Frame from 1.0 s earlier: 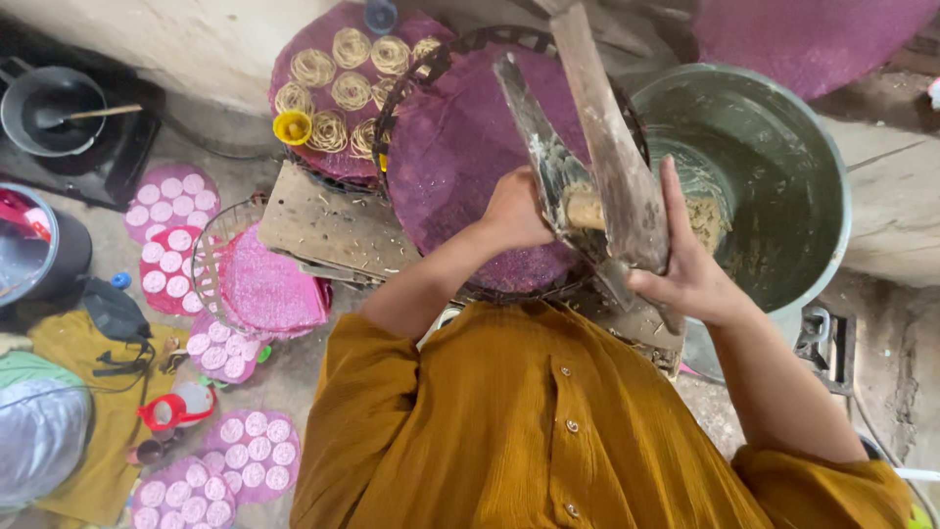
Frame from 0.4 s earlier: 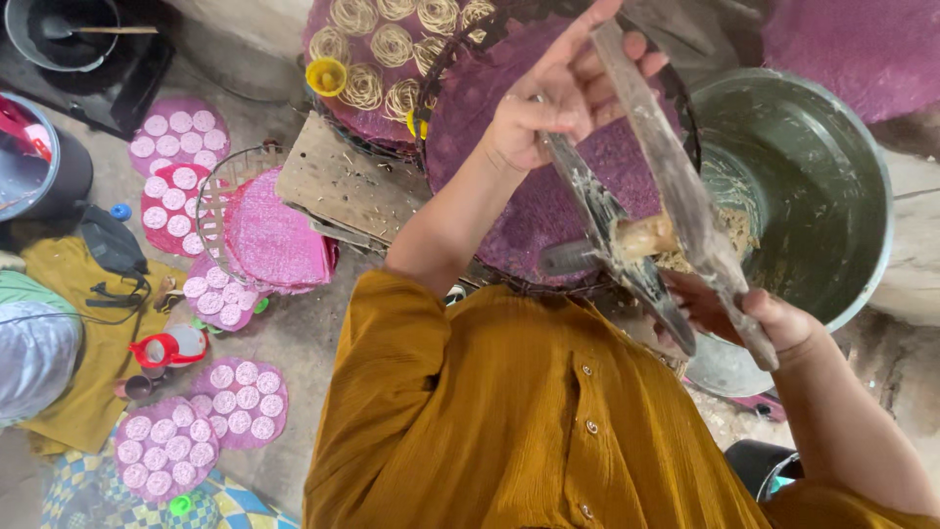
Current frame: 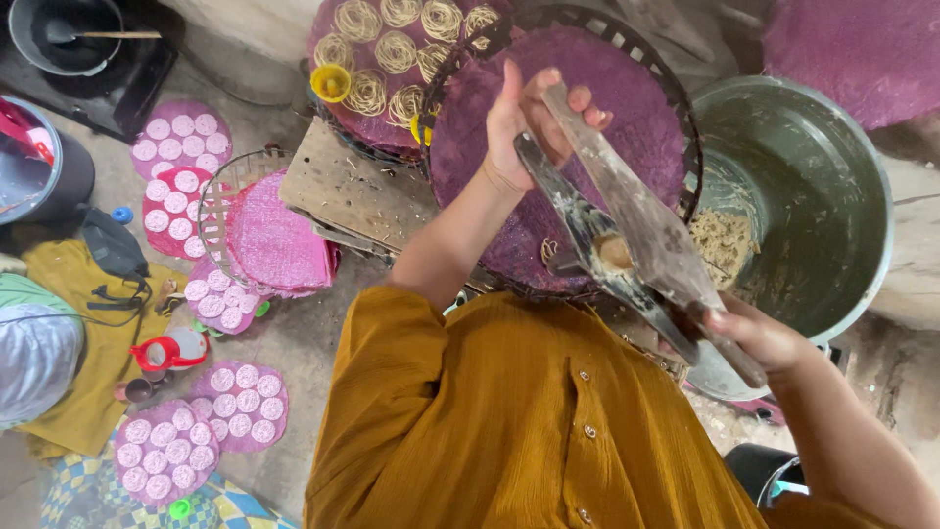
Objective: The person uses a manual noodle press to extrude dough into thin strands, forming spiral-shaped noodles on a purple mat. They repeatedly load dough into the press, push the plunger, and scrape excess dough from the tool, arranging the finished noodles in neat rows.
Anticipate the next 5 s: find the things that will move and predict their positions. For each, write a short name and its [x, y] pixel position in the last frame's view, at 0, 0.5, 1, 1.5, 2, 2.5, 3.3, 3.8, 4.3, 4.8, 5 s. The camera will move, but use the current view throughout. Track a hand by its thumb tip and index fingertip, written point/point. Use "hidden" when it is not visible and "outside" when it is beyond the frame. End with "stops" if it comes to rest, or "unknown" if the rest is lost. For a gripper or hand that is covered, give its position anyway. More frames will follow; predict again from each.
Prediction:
wooden press plunger with handles: [654, 242] [658, 252] [644, 266] [642, 214] [572, 197] [570, 199] [572, 183] [510, 123] [502, 131] [478, 132] [516, 160]
dark press barrel with handles: [595, 245] [587, 249] [574, 256] [586, 221] [537, 206] [533, 209] [535, 202] [495, 161] [493, 178] [464, 178] [500, 201]
left hand: [504, 61]/[551, 78] [492, 65]/[535, 96] [492, 80]/[525, 121] [490, 17]/[577, 2] [405, 35]/[474, 9] [381, 40]/[456, 3] [397, 39]/[471, 4] outside outside outside [376, 23]/outside
right hand: [717, 318]/[673, 295] [713, 349]/[682, 332] [689, 365]/[664, 332] [711, 320]/[666, 305] [645, 250]/[626, 264] [642, 261]/[630, 262] [666, 265]/[634, 262] [593, 195]/[587, 216] [596, 214]/[594, 226] [563, 226]/[567, 232] [589, 249]/[589, 248]

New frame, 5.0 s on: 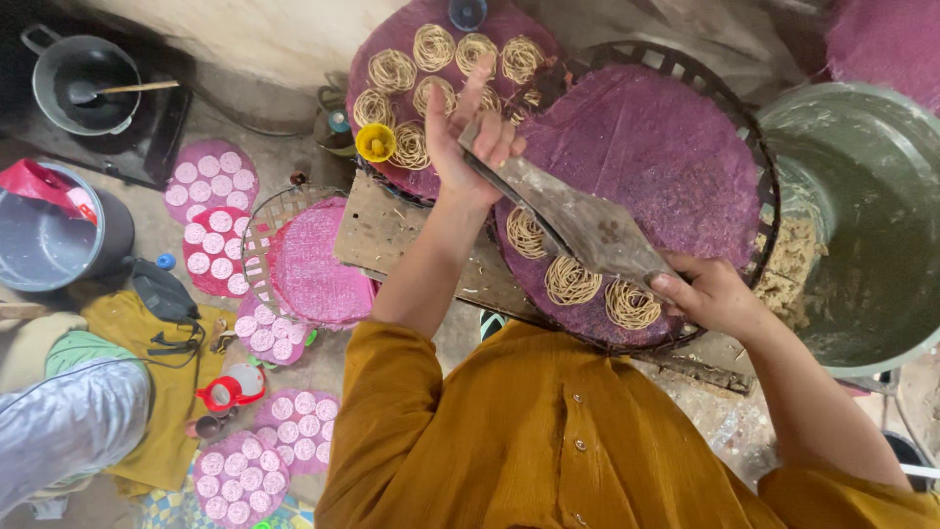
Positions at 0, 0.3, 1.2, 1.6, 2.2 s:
wooden press plunger with handles: [602, 234] [646, 227] outside outside outside
dark press barrel with handles: [562, 244] [597, 225] [836, 266] [819, 273] [826, 206]
left hand: [424, 86]/[490, 52] [461, 53]/[549, 25] [790, 259]/[795, 250] [824, 307]/[871, 235] [869, 240]/[893, 191]
right hand: [655, 279]/[651, 272] [703, 280]/[681, 276] outside outside [728, 247]/[710, 269]

